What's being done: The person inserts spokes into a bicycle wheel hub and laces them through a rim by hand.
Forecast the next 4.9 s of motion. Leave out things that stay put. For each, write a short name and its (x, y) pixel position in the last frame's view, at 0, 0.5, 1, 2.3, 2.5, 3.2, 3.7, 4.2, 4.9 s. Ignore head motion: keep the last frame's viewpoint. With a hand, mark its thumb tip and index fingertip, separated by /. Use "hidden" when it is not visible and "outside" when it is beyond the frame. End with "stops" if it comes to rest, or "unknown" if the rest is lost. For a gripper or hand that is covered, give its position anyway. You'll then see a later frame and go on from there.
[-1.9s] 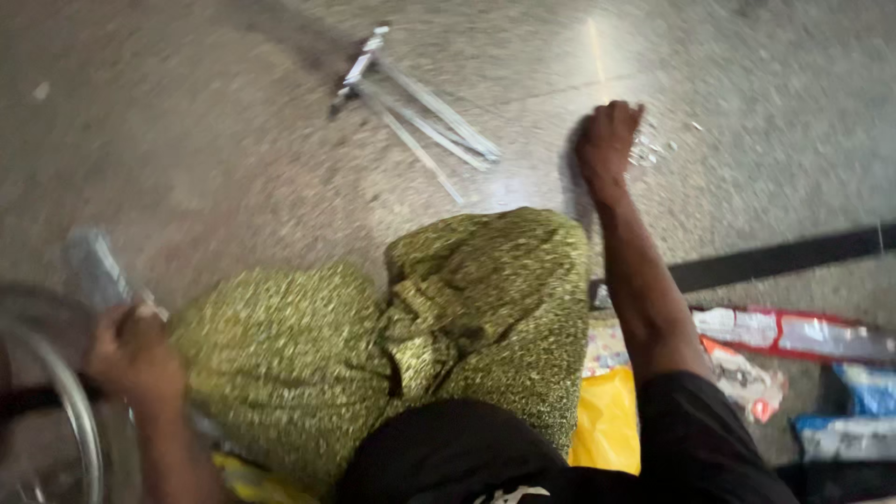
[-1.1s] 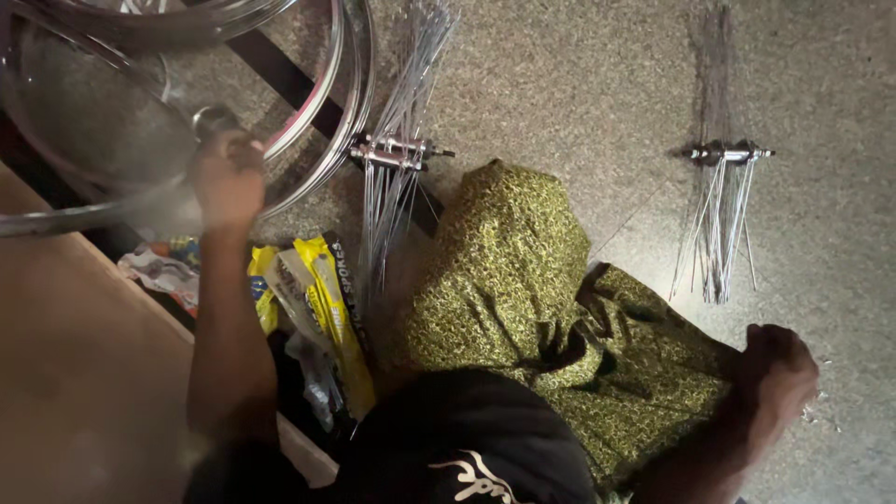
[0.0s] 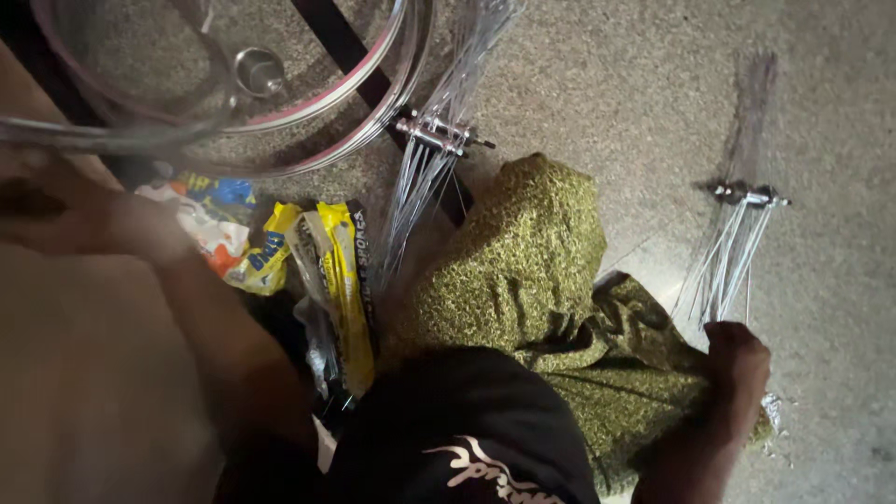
silver bicycle wheel rim: (112, 123) (323, 161) (500, 191) outside outside outside (865, 378) (856, 363) (889, 403)
left hand: (40, 163)/(49, 170) (230, 101)/(224, 115) (415, 16)/(400, 35) outside outside outside (760, 183)/(743, 185) (711, 158)/(694, 141) (800, 133)/(781, 121)
right hand: (714, 327)/(719, 325) (758, 342)/(764, 339) (777, 358)/(783, 356) (857, 325)/(810, 325) outside (795, 379)/(759, 341) (861, 483)/(864, 481) outside (832, 455)/(825, 454)

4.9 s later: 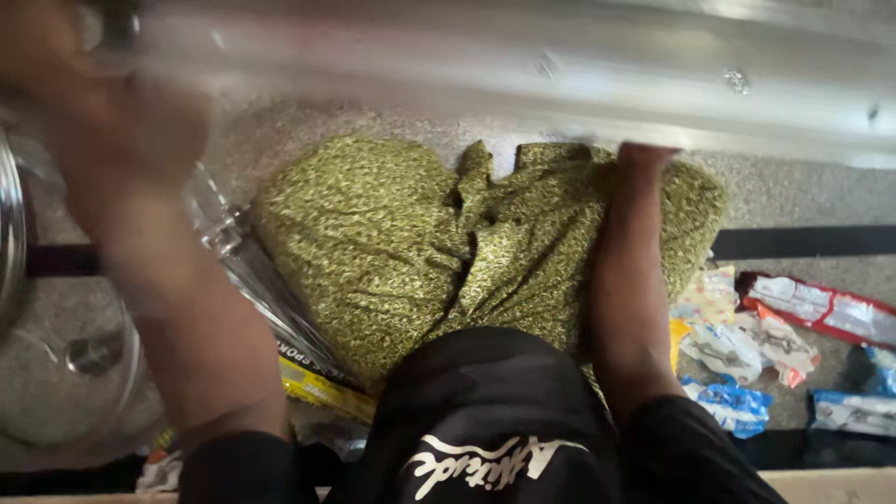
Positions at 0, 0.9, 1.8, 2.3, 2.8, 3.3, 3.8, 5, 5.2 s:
silver bicycle wheel rim: (518, 77) (408, 70) (489, 102) (515, 98) (459, 100) (454, 56) outside outside outside
wheel hub with spokes: (421, 85) (421, 85) (421, 85) (421, 85) (421, 85) (421, 85) (421, 85) outside outside
left hand: (125, 59)/(130, 53) (156, 43)/(158, 28) (196, 91)/(186, 65) (244, 82)/(210, 56) (227, 54)/(202, 38) outside (267, 2)/(259, 21) outside outside
right hand: (662, 72)/(660, 76) (567, 125)/(564, 124) (651, 66)/(661, 49) (664, 65)/(671, 54) (655, 53)/(657, 46) (615, 62)/(642, 61) (495, 57)/outside (581, 45)/(561, 37) (599, 46)/(577, 31)

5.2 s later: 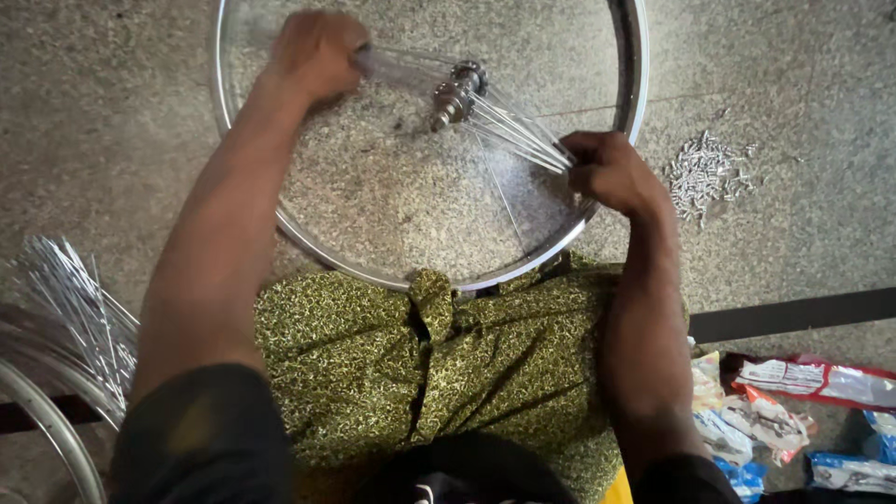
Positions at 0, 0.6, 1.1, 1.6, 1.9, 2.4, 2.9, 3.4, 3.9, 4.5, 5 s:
wheel hub with spokes: (458, 94) (411, 85) (396, 94) (396, 119) (393, 106) (386, 96) (390, 73) (371, 54) (346, 63) (312, 82) (324, 82)
left hand: (358, 67)/(356, 64) (356, 158)/(333, 166) (351, 161)/(334, 163) (357, 123)/(332, 73) (389, 114)/(381, 97) (376, 102)/(374, 102) (398, 162)/(398, 150) (410, 144)/(416, 138) (406, 144)/(413, 140) stops
right hand: (579, 184)/(557, 165) (470, 104)/(466, 82) (518, 118)/(511, 118) (460, 206)/(451, 188) (454, 202)/(446, 182) (442, 200)/(438, 177) (434, 187)/(432, 160) (469, 65)/(466, 57) (452, 45)/(456, 58) (541, 89)/(531, 95) (535, 240)/(497, 190)

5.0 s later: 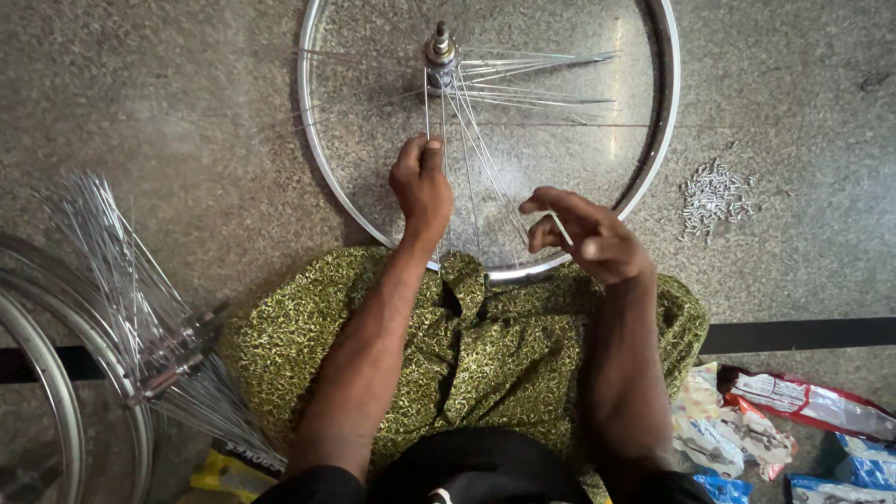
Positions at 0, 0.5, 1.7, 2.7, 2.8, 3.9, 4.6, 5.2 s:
silver bicycle wheel rim: (487, 91) (487, 91) (487, 91) (487, 91) (488, 103) (417, 171) (393, 180) (410, 174)
wheel hub with spokes: (441, 62) (441, 60) (444, 63) (456, 66) (454, 65) (484, 157) (480, 160) (492, 162)
left hand: (435, 143)/(441, 144) (435, 144)/(440, 148) (438, 149)/(444, 150) (441, 233)/(435, 221) (427, 270)/(426, 260) (492, 305)/(491, 297) (449, 295)/(449, 281) (437, 305)/(446, 281)
right hand: (572, 240)/(535, 193) (498, 186)/(491, 186) (490, 190)/(467, 189) (476, 205)/(481, 189) (472, 206)/(477, 186) (473, 197)/(477, 181) (482, 215)/(479, 192) (491, 213)/(489, 194)

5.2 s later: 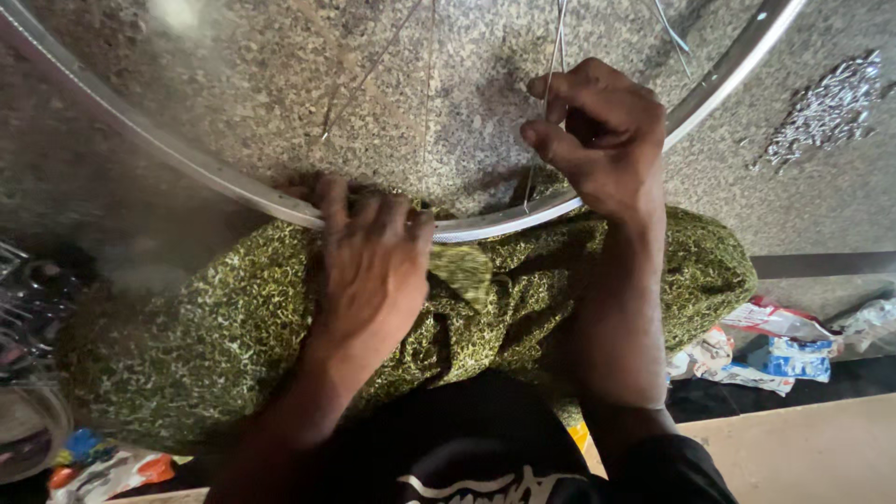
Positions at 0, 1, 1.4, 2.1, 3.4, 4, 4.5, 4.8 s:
silver bicycle wheel rim: (413, 56) (416, 61) (431, 64) (413, 67) (448, 59) outside outside outside
wheel hub with spokes: (560, 21) (537, 29) (534, 36) (543, 35) (568, 31) outside outside outside
handful of spoke nipples: hidden hidden hidden hidden hidden (838, 88) (774, 161) (813, 198)
left hand: (417, 250)/(433, 213) (454, 249)/(479, 220) (530, 179)/(517, 194) (526, 176)/(507, 195) (547, 174)/(529, 189) (509, 195)/(489, 201) (518, 188)/(504, 182) (521, 185)/(502, 178)
right hand: (532, 124)/(537, 88) (521, 130)/(519, 97) (523, 123)/(518, 88) (570, 103)/(561, 85) (598, 123)/(593, 92) (751, 120)/(854, 64) (738, 155)/(739, 154) (829, 194)/(820, 184)

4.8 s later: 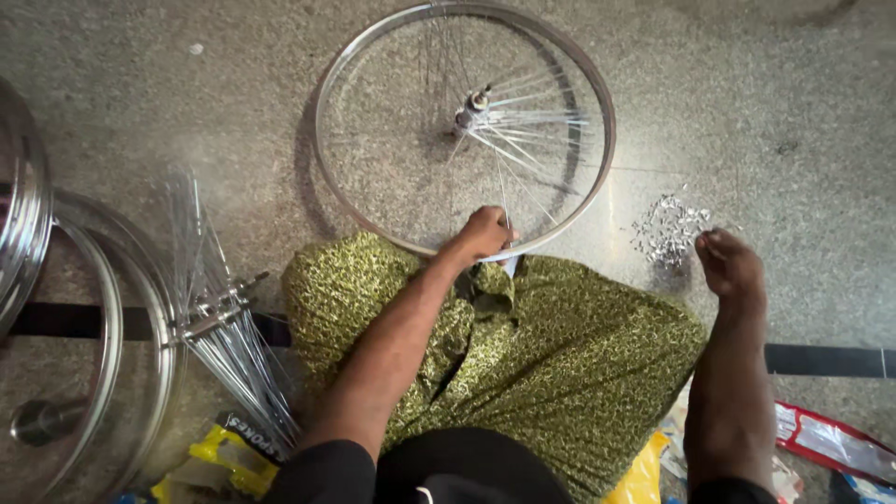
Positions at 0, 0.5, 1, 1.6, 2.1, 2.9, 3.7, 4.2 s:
silver bicycle wheel rim: (465, 130) (459, 112) (463, 114) (462, 102) (447, 124) (444, 133) (421, 124) (424, 131)
wheel hub with spokes: (472, 112) (465, 95) (466, 96) (463, 88) (460, 102) (488, 129) (459, 114) (454, 116)
handful of spoke nipples: (711, 244) (688, 246) (506, 271) (513, 262) (514, 243) (512, 248) (533, 255) (532, 251)
left hand: (518, 235)/(508, 236) (516, 226)/(510, 227) (523, 223)/(512, 219) (518, 216)/(508, 214) (519, 211)/(508, 212) (519, 213)/(508, 214) (465, 215)/(458, 209) (505, 221)/(509, 203)
right hand: (716, 237)/(708, 235) (699, 230)/(695, 227) (512, 258)/(514, 251) (516, 247)/(520, 238) (519, 235)/(518, 230) (537, 230)/(515, 224) (544, 245)/(540, 235) (544, 231)/(540, 228)

